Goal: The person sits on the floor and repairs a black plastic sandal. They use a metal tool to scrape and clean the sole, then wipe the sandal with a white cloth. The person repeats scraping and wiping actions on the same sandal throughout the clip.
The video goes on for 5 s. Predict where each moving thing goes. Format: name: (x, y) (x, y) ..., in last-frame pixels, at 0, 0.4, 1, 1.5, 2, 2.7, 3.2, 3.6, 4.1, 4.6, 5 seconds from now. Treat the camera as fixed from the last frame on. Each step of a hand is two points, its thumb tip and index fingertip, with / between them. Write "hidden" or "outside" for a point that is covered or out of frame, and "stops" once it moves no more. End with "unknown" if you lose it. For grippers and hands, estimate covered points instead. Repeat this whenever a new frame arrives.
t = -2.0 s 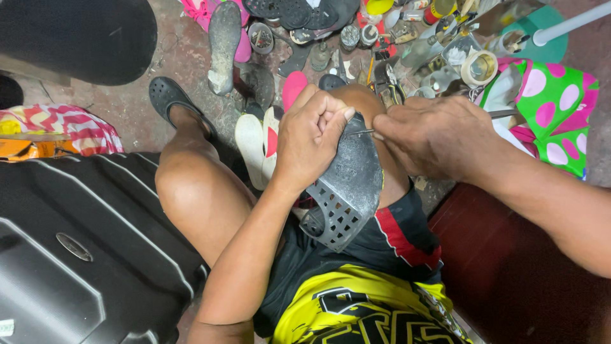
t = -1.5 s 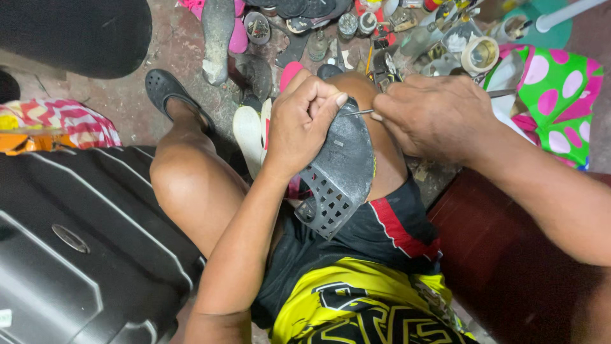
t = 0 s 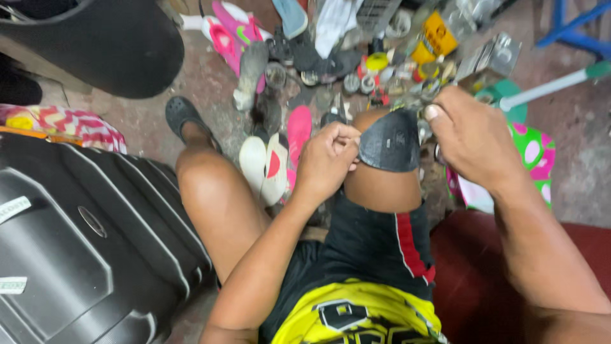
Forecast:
black plastic sandal piece: (390, 141) (387, 146) (389, 147) (385, 132) (383, 141) (383, 149) (382, 153) (381, 152) (374, 151) (379, 153) (383, 147)
metal scraping blade: (420, 107) (392, 129) (389, 143) (391, 127) (386, 137) (375, 131) (379, 146) (382, 160) (376, 155) (380, 135) (394, 138)
left hand: (356, 138)/(357, 135) (365, 144)/(365, 142) (364, 145)/(362, 145) (363, 126)/(365, 126) (361, 124)/(362, 125) (374, 117)/(374, 112) (376, 123)/(373, 117) (374, 124)/(372, 120) (368, 123)/(366, 119) (368, 124)/(367, 118) (365, 118)/(367, 114)
right hand: (422, 114)/(438, 112) (397, 137)/(415, 137) (394, 147)/(412, 148) (395, 135)/(414, 134) (394, 144)/(409, 140) (384, 134)/(397, 129) (393, 152)/(402, 144) (396, 165)/(406, 157) (388, 158)/(398, 152) (392, 140)/(406, 137) (401, 144)/(407, 139)

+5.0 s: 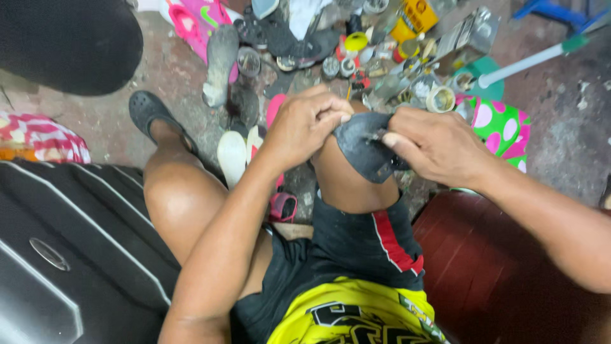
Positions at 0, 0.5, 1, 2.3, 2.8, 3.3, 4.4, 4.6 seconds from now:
black plastic sandal piece: (367, 146) (393, 126) (353, 165) (313, 183) (318, 173) (342, 179) (351, 177) (350, 178)
metal scraping blade: (378, 137) (449, 85) (445, 99) (367, 147) (381, 133) (364, 135) (361, 136) (358, 140)
left hand: (346, 115)/(348, 111) (360, 103)/(363, 74) (333, 103)/(338, 115) (338, 131)/(331, 136) (325, 119)/(311, 129) (334, 137)/(324, 148) (335, 149)/(330, 144) (336, 147)/(332, 143)
right hand: (386, 143)/(391, 136) (412, 111)/(419, 106) (445, 124)/(413, 128) (379, 152)/(392, 146) (393, 145)/(406, 142) (374, 145)/(385, 145) (369, 145)/(384, 143) (368, 148)/(384, 147)

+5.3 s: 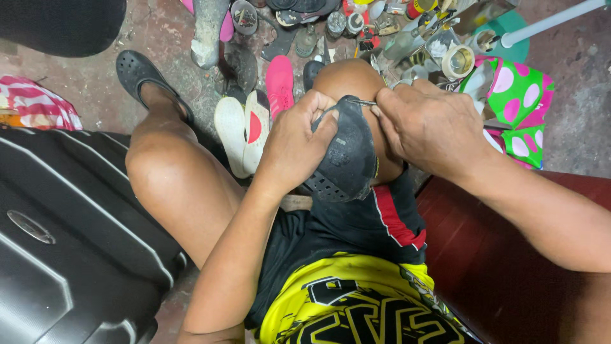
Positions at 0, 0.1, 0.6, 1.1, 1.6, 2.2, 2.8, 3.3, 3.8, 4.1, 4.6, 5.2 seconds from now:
black plastic sandal piece: (346, 153) (347, 153) (322, 152) (317, 162) (319, 88) (244, 48) (215, 75) (231, 71) (217, 72) (214, 76) (217, 80) (205, 81)
metal scraping blade: (365, 102) (366, 109) (375, 91) (358, 100) outside (329, 51) (313, 50) (253, 51) (227, 77) (257, 47) (245, 48) (228, 62)
left hand: (335, 116)/(334, 111) (334, 117)/(334, 111) (310, 108)/(322, 101) (311, 116)/(315, 115) (297, 110)/(306, 96) (213, 74)/(239, 58) (131, 88)/(198, 10) (171, 74)/(212, 15) (166, 78)/(205, 19) (160, 80)/(184, 30) (165, 81)/(193, 34) (157, 90)/(186, 36)
right hand: (377, 112)/(392, 110) (377, 121)/(391, 116) (386, 101)/(372, 123) (337, 128)/(345, 111) (341, 28)/(347, 36) (303, 76)/(306, 70) (301, 72)/(301, 66) (266, 66)/(272, 60) (248, 82)/(247, 75) (273, 59)/(275, 47) (263, 61)/(264, 51) (247, 73)/(244, 63)

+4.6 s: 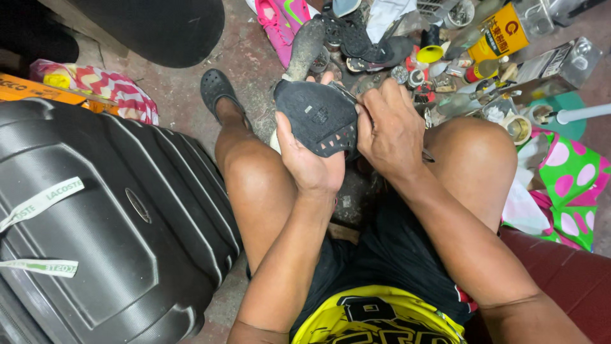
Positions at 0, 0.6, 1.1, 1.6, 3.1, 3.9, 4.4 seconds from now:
black plastic sandal piece: (317, 117) (308, 116) (304, 109) (306, 107) (299, 111) stops
metal scraping blade: (349, 97) (334, 105) (335, 110) (332, 130) (347, 100) (344, 108) (350, 112)
left hand: (277, 111)/(308, 78) (270, 117)/(302, 79) (257, 112)/(300, 69) (253, 110)/(295, 64) (256, 122)/(299, 72) (253, 120)/(307, 74) (252, 122)/(298, 69)
right hand: (361, 108)/(366, 102) (346, 117)/(348, 108) (346, 119)/(346, 106) (342, 135)/(334, 121) (353, 110)/(357, 107) (350, 121)/(356, 118) (355, 122)/(358, 116)

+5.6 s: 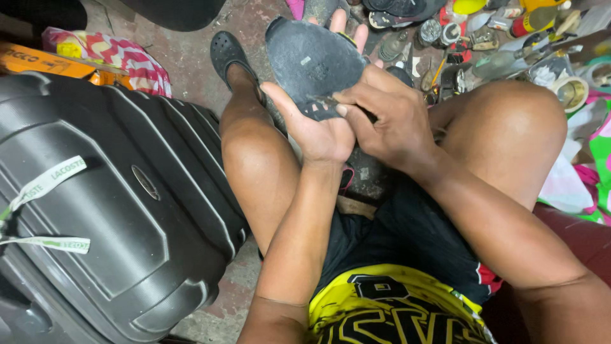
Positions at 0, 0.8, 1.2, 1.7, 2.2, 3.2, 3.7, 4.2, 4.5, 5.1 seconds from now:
black plastic sandal piece: (313, 67) (338, 79) (351, 77) (352, 78) (340, 75) (267, 94) (275, 107) (258, 126) (246, 123) (303, 75)
metal scraping blade: (332, 99) (461, 42) (468, 121) (471, 156) (468, 169) (494, 139) stops
left hand: (258, 86)/(310, 21) (273, 83)/(336, 24) (295, 78)/(356, 29) (316, 73)/(349, 43) (299, 71)/(339, 42) (218, 95)/(271, 54) (224, 97)/(270, 64) (193, 129)/(242, 84) (187, 129)/(235, 81) (261, 82)/(302, 44)
right hand: (348, 104)/(344, 95) (450, 50)/(453, 65) outside (455, 156)/(455, 152) (457, 161)/(455, 159) (455, 131)/(451, 138) (413, 189)/(410, 179) (425, 188)/(424, 178) (461, 121)/(461, 109) (424, 162)/(425, 163)

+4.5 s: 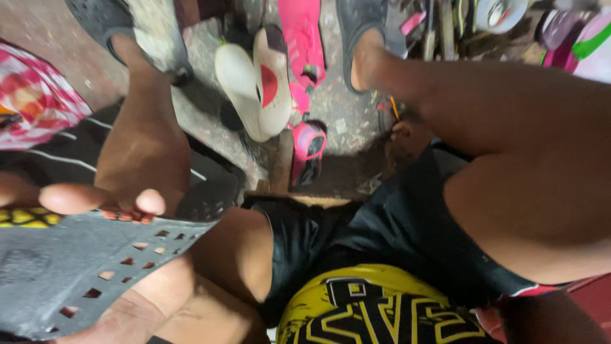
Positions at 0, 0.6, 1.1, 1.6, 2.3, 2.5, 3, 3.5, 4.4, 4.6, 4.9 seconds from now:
black plastic sandal piece: (72, 268) (96, 204) (119, 187) (148, 151) (130, 98) (130, 102) (128, 96) (137, 116) (85, 223) (79, 190) (150, 187)
small white cloth: hidden hidden hidden outside (151, 209) (115, 237) (127, 217) (151, 220) (216, 171) (176, 215) (115, 176)
left hand: outside/(10, 230) outside/(61, 153) outside/(68, 127) (1, 238)/(73, 56) (67, 141)/(138, 21) (77, 145)/(124, 38) (90, 131)/(127, 37) (83, 142)/(96, 40) outside outside (39, 227)/(55, 76)
right hand: (409, 126)/(413, 95) (390, 123)/(393, 121) outside outside (163, 206)/(139, 194) (157, 245)/(115, 239) (137, 220)/(128, 217) (156, 207)/(141, 206) (218, 166)/(214, 153) (205, 222)/(177, 220) (149, 181)/(120, 190)

